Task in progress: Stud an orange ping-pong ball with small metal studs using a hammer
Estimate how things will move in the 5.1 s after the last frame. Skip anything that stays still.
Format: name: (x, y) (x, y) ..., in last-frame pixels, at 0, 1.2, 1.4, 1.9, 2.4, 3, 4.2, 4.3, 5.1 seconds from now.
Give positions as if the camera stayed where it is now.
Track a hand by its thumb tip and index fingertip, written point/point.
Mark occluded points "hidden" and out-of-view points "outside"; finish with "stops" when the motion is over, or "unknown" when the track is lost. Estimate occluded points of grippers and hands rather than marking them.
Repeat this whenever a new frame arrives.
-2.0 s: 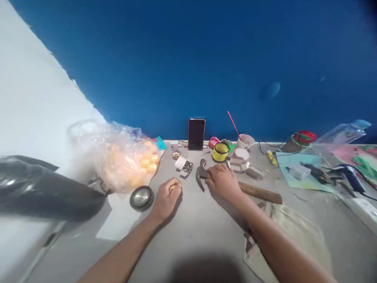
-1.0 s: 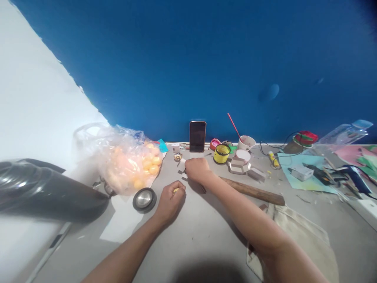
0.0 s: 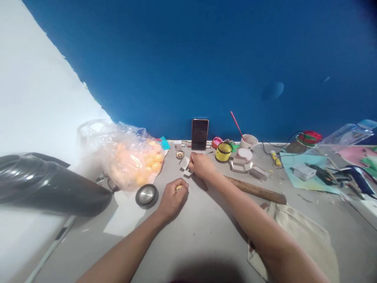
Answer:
studded orange ping-pong ball: (178, 188) (180, 188) (181, 188) (180, 187) (183, 190) (186, 185) (190, 187) stops
left hand: (187, 184)/(184, 193) (188, 185)/(187, 194) (188, 185)/(187, 194) (187, 186)/(186, 187) (193, 189)/(189, 194) (193, 188)/(191, 177) (196, 193)/(195, 182) stops
right hand: (193, 162)/(192, 161) (193, 167)/(192, 167) (191, 164)/(192, 164) (185, 178)/(188, 182) (194, 190)/(193, 191) (199, 185)/(200, 184) (196, 188)/(197, 187) (196, 188)/(197, 187) (193, 189)/(196, 190)

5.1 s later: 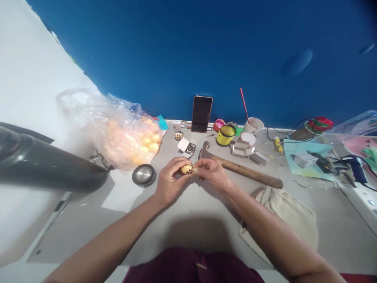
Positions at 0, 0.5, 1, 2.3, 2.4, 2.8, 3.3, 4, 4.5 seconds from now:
claw hammer with wooden handle: (239, 169) (239, 169) (239, 169) (229, 172) (228, 168) (230, 171) (232, 171) (233, 176) (234, 168)
left hand: (194, 173)/(192, 166) (195, 175)/(191, 165) (185, 165)/(190, 163) (190, 171)/(189, 163) stops
right hand: (191, 171)/(193, 172) (194, 168)/(197, 171) (190, 175)/(193, 174) (202, 169)/(201, 164) (203, 168)/(200, 161) (204, 167)/(203, 163) (204, 168)/(205, 164) (203, 171)/(206, 168) (205, 165)/(202, 157)

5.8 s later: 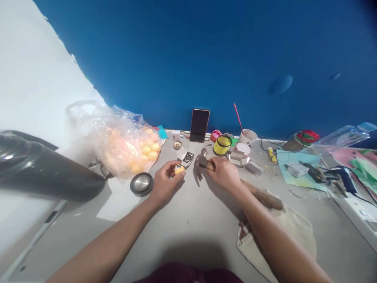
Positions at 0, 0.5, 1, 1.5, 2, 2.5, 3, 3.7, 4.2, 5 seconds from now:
right hand: (211, 169)/(209, 165) (206, 170)/(208, 167) (204, 161)/(204, 162) (189, 158)/(188, 157) (191, 158)/(190, 158) (189, 157)/(189, 156) (185, 154)/(189, 159) (189, 172)/(188, 172) (186, 174)/(188, 175) (186, 175)/(187, 176)

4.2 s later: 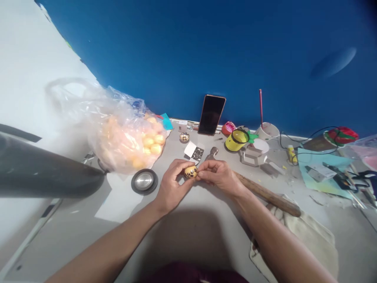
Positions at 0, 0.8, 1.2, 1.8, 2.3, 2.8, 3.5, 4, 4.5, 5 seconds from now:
claw hammer with wooden handle: (253, 186) (253, 186) (253, 186) (253, 186) (253, 186) (253, 186) (251, 186) (247, 189) (245, 193) (245, 196)
right hand: (196, 175)/(197, 175) (195, 175)/(196, 175) (195, 175)/(196, 175) (194, 177)/(197, 177) (197, 174)/(200, 175) (199, 169)/(204, 172) (216, 170)/(220, 167) (223, 182)/(222, 176) (220, 186)/(220, 180) (220, 187)/(220, 179)

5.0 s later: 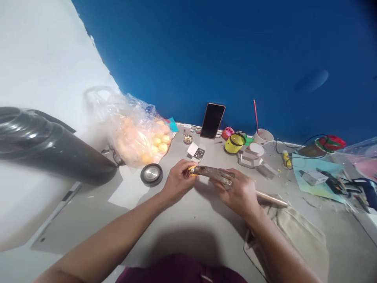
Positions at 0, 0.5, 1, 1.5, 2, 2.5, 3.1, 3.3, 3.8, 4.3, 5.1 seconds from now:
studded orange ping-pong ball: (191, 170) (191, 169) (192, 168) (192, 170) (192, 166) (188, 165) (188, 167) (189, 167) (190, 168) (188, 162) (186, 171)
claw hammer with wooden handle: (239, 187) (240, 187) (244, 186) (241, 188) (246, 183) (249, 180) stops
left hand: (195, 175)/(199, 166) (191, 175)/(198, 167) (199, 175)/(199, 166) (197, 175)/(200, 167) (200, 172)/(196, 163) (190, 163)/(191, 162) (190, 163)/(191, 163) (192, 162)/(192, 163) (192, 163)/(193, 164) (195, 167)/(191, 157) (197, 171)/(196, 174)
right hand: (218, 179)/(218, 174) (217, 180)/(216, 175) (219, 178)/(219, 172) (217, 179)/(219, 174) (224, 171)/(223, 166) (222, 169)/(220, 165) (204, 148)/(204, 151) (197, 152)/(200, 151) (202, 152)/(201, 154) (199, 156)/(199, 159) (197, 171)/(200, 176)

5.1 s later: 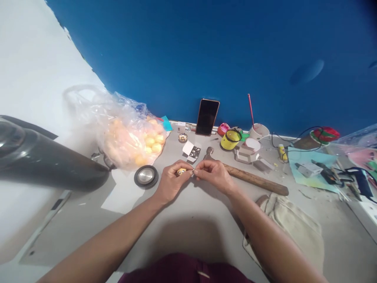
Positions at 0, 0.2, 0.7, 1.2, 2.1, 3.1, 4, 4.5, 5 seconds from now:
left hand: (193, 172)/(192, 174) (192, 171)/(191, 174) (192, 172)/(192, 171) (195, 172)/(194, 163) (193, 172)/(194, 164) stops
right hand: (193, 172)/(196, 176) (193, 172)/(193, 169) (194, 170)/(193, 170) (194, 170)/(193, 171) (193, 171)/(190, 172) (192, 171)/(190, 173) (192, 171)/(190, 173) (192, 172)/(189, 173) (190, 175)/(188, 177)

